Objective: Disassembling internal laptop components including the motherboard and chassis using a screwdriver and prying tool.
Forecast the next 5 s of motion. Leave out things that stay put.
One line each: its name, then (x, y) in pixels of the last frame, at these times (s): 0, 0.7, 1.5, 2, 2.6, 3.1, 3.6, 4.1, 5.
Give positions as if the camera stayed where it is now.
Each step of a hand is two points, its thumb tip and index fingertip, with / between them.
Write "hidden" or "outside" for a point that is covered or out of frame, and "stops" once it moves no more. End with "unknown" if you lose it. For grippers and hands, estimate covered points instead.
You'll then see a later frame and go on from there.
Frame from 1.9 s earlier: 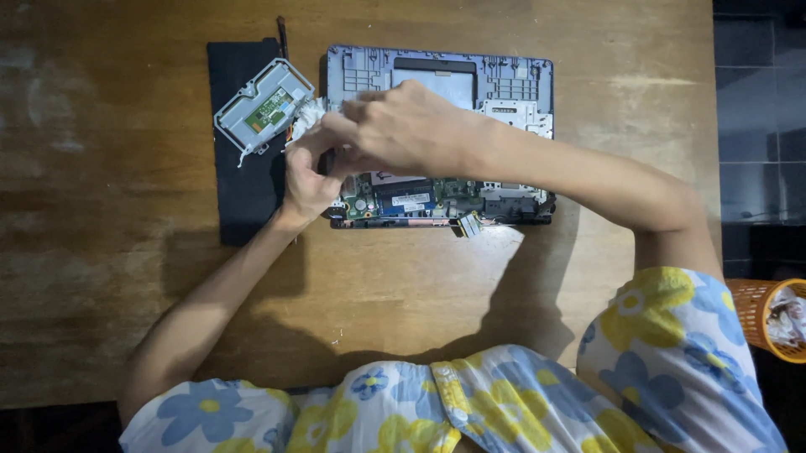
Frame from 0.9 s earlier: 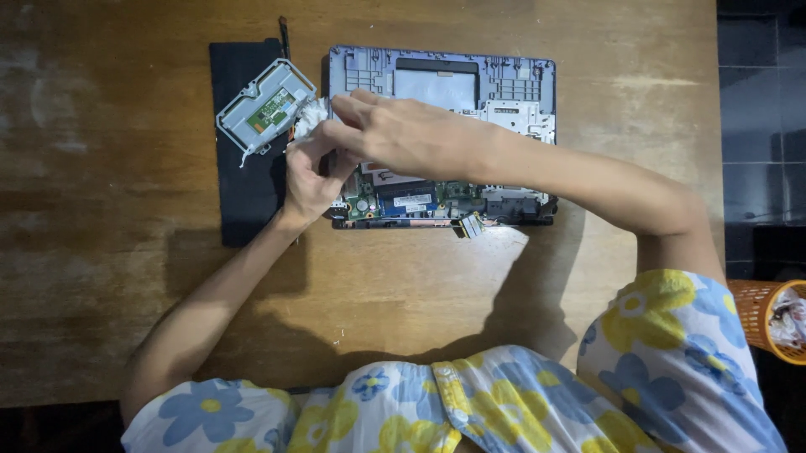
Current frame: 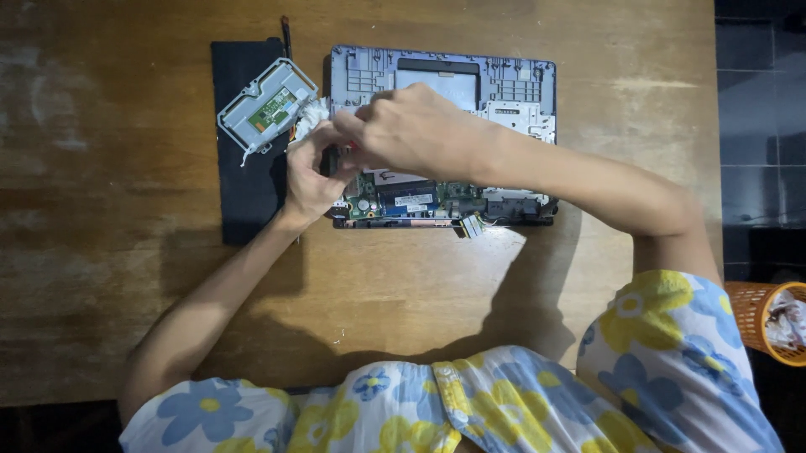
red screwdriver: (349, 148) hidden hidden (382, 103) (377, 116) (393, 147) (390, 146) stops
left hand: (366, 154)/(357, 147) (355, 156)/(358, 139) (337, 143)/(357, 127) (353, 136)/(366, 134) (359, 139)/(361, 128) (382, 167)/(386, 153) (381, 164)/(386, 154) stops
right hand: (358, 157)/(359, 137) (340, 164)/(351, 125) (378, 122)/(336, 118) (387, 99)/(391, 92) (376, 115)/(391, 110) (396, 152)/(400, 150) (393, 152)/(400, 151) (387, 149)/(399, 148) (383, 126)/(404, 125)

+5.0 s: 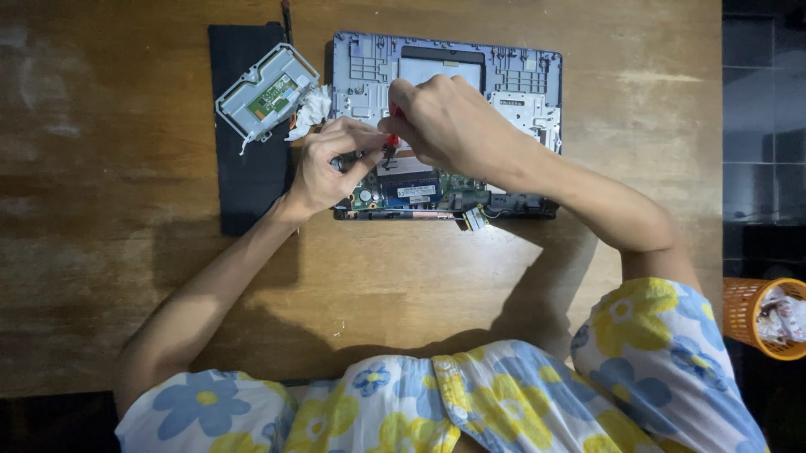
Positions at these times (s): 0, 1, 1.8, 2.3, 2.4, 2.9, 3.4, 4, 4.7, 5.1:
red screwdriver: (394, 131) (393, 130) (389, 139) (389, 120) (394, 135) (392, 119) hidden hidden (396, 154) (398, 155)
left hand: (383, 151)/(389, 140) (385, 154)/(388, 142) (400, 153)/(386, 148) (399, 147)/(388, 148) (402, 152)/(394, 145) (400, 150)/(393, 151) (391, 151)/(398, 151) (399, 164)/(400, 163) (404, 171)/(403, 154) (401, 166)/(392, 147)
right hand: (387, 116)/(409, 115) (391, 116)/(406, 121) (388, 154)/(391, 135) (383, 154)/(385, 152) (378, 154)/(375, 131) (402, 142)/(390, 144) (384, 153)/(384, 139) (398, 156)/(389, 149) (400, 159)/(391, 151) (408, 156)/(399, 155)

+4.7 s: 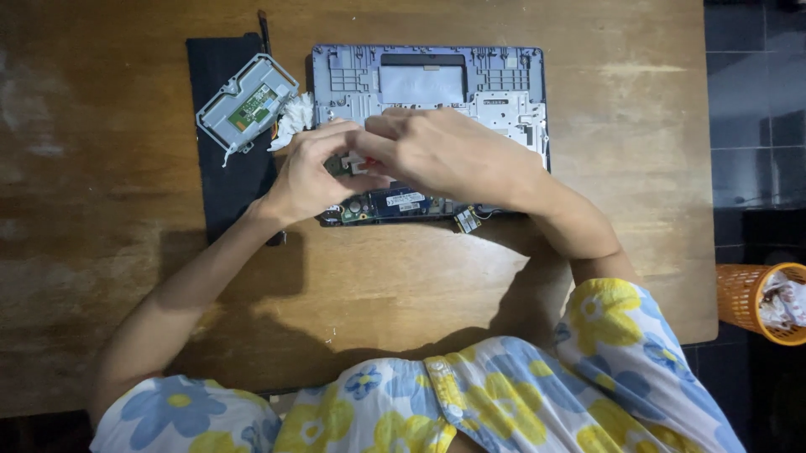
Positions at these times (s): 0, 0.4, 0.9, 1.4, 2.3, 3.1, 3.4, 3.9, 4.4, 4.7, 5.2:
red screwdriver: (373, 161) (374, 162) (376, 163) (377, 165) hidden (392, 119) (392, 119) (397, 116) (412, 100) (429, 71) (443, 115)
silver heatsink with copper pipe: (390, 169) (390, 169) (390, 169) (390, 169) (390, 169) (390, 169) (390, 169) (390, 169) (390, 169) (390, 169) (410, 164)
left hand: (385, 176)/(383, 159) (382, 172)/(371, 153) (380, 168)/(373, 160) (379, 169)/(371, 159) (385, 176)/(379, 157) (376, 161)/(378, 140) (374, 154)/(371, 145) (371, 130)/(381, 117) (366, 132)/(364, 102) (346, 155)/(357, 134) (350, 165)/(350, 144)
right hand: (377, 166)/(368, 159) (385, 162)/(377, 162) (372, 168)/(358, 157) (372, 167)/(369, 159) (374, 178)/(369, 168) (386, 121)/(405, 112) (389, 120)/(409, 109) (385, 121)/(414, 114) (398, 118)/(417, 96) (428, 74)/(441, 68) (430, 133)/(421, 90)

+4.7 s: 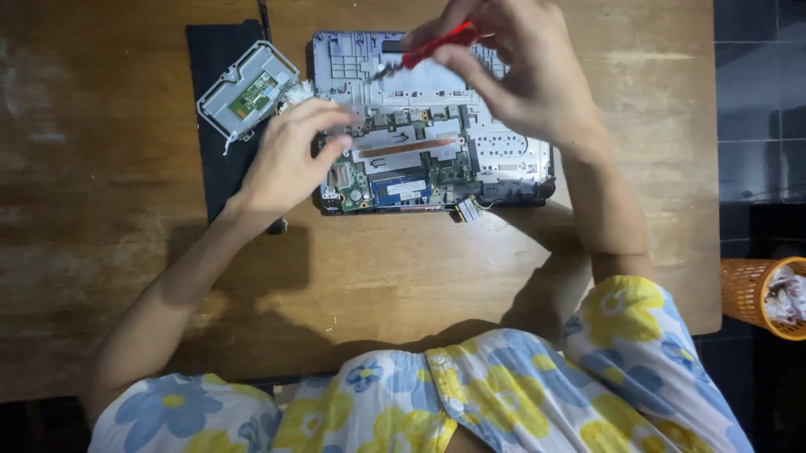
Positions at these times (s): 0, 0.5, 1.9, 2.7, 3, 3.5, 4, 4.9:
red screwdriver: (429, 49) (446, 100) (431, 117) (411, 173) (411, 175) (440, 166) (431, 162) (429, 160)
silver heatsink with copper pipe: (407, 147) (409, 146) (345, 117) (233, 109) (238, 103) (232, 110) stops
left hand: (347, 141)/(358, 121) (352, 153)/(351, 131) (297, 128)/(284, 106) (204, 147)/(179, 130) (235, 157)/(218, 140) (370, 196)/(370, 183) stops
right hand: (429, 52)/(442, 45) (432, 119)/(423, 74) (420, 138)/(414, 106) (407, 193)/(424, 175) (411, 191)/(422, 173) (437, 189)/(439, 174) (441, 190)/(433, 168) (442, 185)/(426, 165)

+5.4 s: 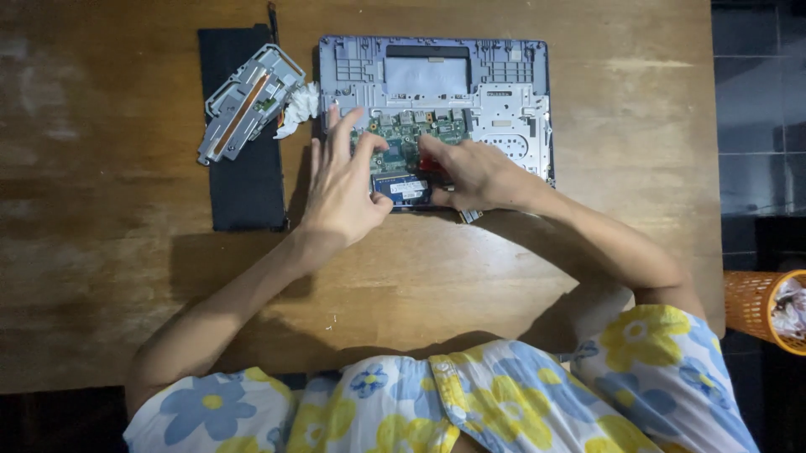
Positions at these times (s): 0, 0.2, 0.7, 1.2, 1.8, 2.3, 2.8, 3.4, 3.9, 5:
red screwdriver: (428, 164) (427, 164) (433, 163) (432, 184) (391, 171) hidden hidden (297, 183) stops
blue RAM module: (403, 190) (403, 190) (403, 190) (408, 186) (297, 151) (252, 172) (252, 164) stops
green motherboard: (402, 151) (402, 151) (402, 151) (402, 151) (402, 151) (402, 151) (402, 151) (386, 159) (377, 157) (217, 86)
left hand: (374, 196)/(383, 154) (378, 194)/(397, 144) (378, 210)/(399, 165) (391, 191)/(395, 191) (279, 164)/(278, 173) (246, 189)/(244, 191) (256, 188)/(246, 184) (310, 185)/(305, 179) (314, 450)/outside (406, 398)/(412, 392)
right hand: (439, 196)/(424, 165) (433, 196)/(424, 161) (441, 201)/(431, 168) (436, 198)/(432, 184) (405, 182)/(399, 174) (283, 203)/(291, 207) (290, 202)/(298, 205) (417, 211)/(373, 134) (401, 197)/(368, 104) (265, 86)/(208, 86)

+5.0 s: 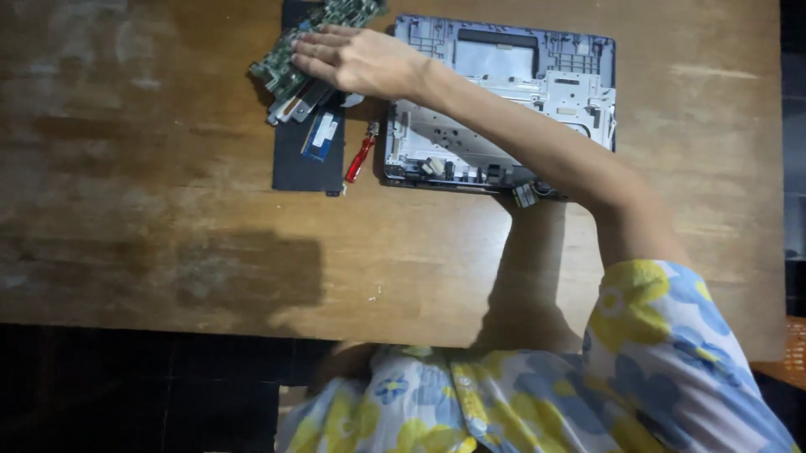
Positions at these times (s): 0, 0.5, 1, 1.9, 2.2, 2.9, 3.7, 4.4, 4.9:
green motherboard: (311, 53) (370, 40) stops
large silver metal plate: (495, 130) (495, 130) (495, 130) (503, 118) (504, 112) (502, 112) (501, 115) (513, 92) (473, 70)
left hand: (431, 399)/(435, 395) (371, 378)/(395, 371) (427, 101)/(424, 53) (423, 79)/(418, 62) (424, 72)/(427, 52) (424, 137)/(412, 126) (430, 99)/(410, 67) (431, 90)/(433, 57) (373, 87)/(363, 55)
right hand: (342, 67)/(294, 58) (519, 96)/(512, 51) (574, 176)/(562, 93) (588, 132)/(592, 55) (592, 134)/(602, 55) (607, 117)/(623, 46) (585, 135)/(591, 68) (604, 106)/(620, 37) (596, 98)/(613, 45)

